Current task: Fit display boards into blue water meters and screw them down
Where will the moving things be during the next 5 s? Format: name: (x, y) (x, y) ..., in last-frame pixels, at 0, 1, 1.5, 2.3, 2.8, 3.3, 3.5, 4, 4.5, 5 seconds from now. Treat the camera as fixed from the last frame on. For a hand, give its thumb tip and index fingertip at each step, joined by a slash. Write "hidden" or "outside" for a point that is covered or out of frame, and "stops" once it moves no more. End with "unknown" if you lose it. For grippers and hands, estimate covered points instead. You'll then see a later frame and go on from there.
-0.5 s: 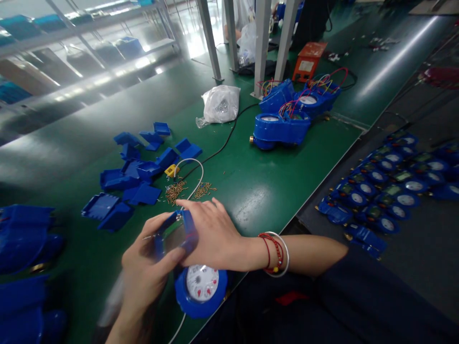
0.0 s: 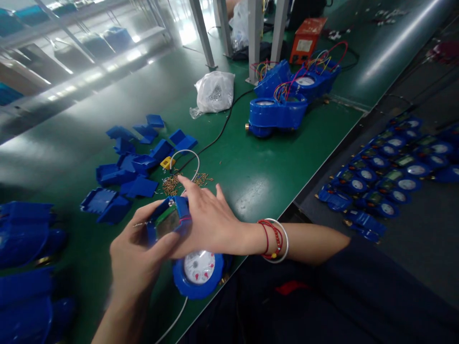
LCD display board in blue holder: (169, 223) hidden hidden (176, 221) (174, 221) (178, 218) stops
blue water meter with white dial: (198, 265) (203, 263) (205, 263) (201, 259) (200, 258) (201, 253) stops

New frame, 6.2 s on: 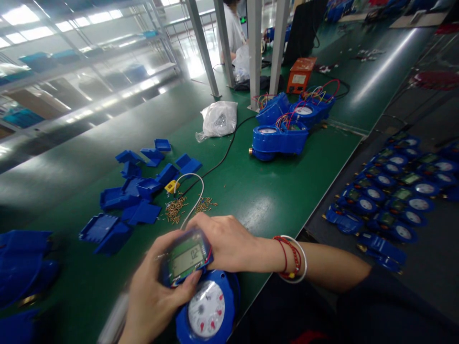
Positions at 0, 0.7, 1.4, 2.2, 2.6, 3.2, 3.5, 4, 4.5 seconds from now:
LCD display board in blue holder: (186, 258) (186, 260) (181, 262) (172, 264) (181, 259) (190, 258) (191, 255) stops
blue water meter with white dial: (207, 298) (201, 298) (201, 298) (195, 307) (201, 294) (206, 279) (206, 276) (207, 277) (203, 268)
left hand: (196, 263)/(182, 236) (194, 262)/(180, 236) (190, 265)/(175, 238) (183, 264)/(169, 239) (188, 263)/(174, 238) (199, 261)/(187, 235) (201, 259)/(190, 233) (203, 264)/(190, 232) (205, 265)/(192, 230)
right hand: (193, 260)/(187, 232) (210, 265)/(210, 250) (206, 251)/(207, 251) (190, 288)/(189, 255) (202, 251)/(200, 260) (212, 253)/(212, 230) (214, 255)/(214, 234) (216, 299)/(216, 238) (223, 262)/(212, 219)

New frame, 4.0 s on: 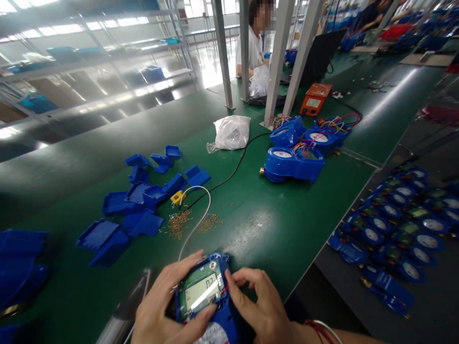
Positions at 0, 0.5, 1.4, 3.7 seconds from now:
blue water meter with white dial: (215, 320) (210, 308) (199, 307) (190, 301)
grey and black electric screwdriver: (123, 320) (123, 320) (123, 320) outside
left hand: (210, 301)/(199, 261) (212, 302)/(201, 259) (197, 321)/(189, 255) (75, 233)/(54, 216)
right hand: outside/(228, 274) (237, 310)/(226, 252) (214, 314)/(201, 258) (197, 324)/(184, 274)

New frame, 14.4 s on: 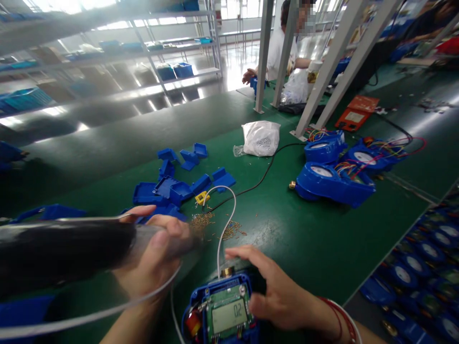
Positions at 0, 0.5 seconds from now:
grey and black electric screwdriver: (108, 247) (149, 230)
left hand: (169, 232)/(151, 211) (193, 221)/(174, 208)
right hand: (238, 308)/(227, 253) (232, 242)/(226, 234)

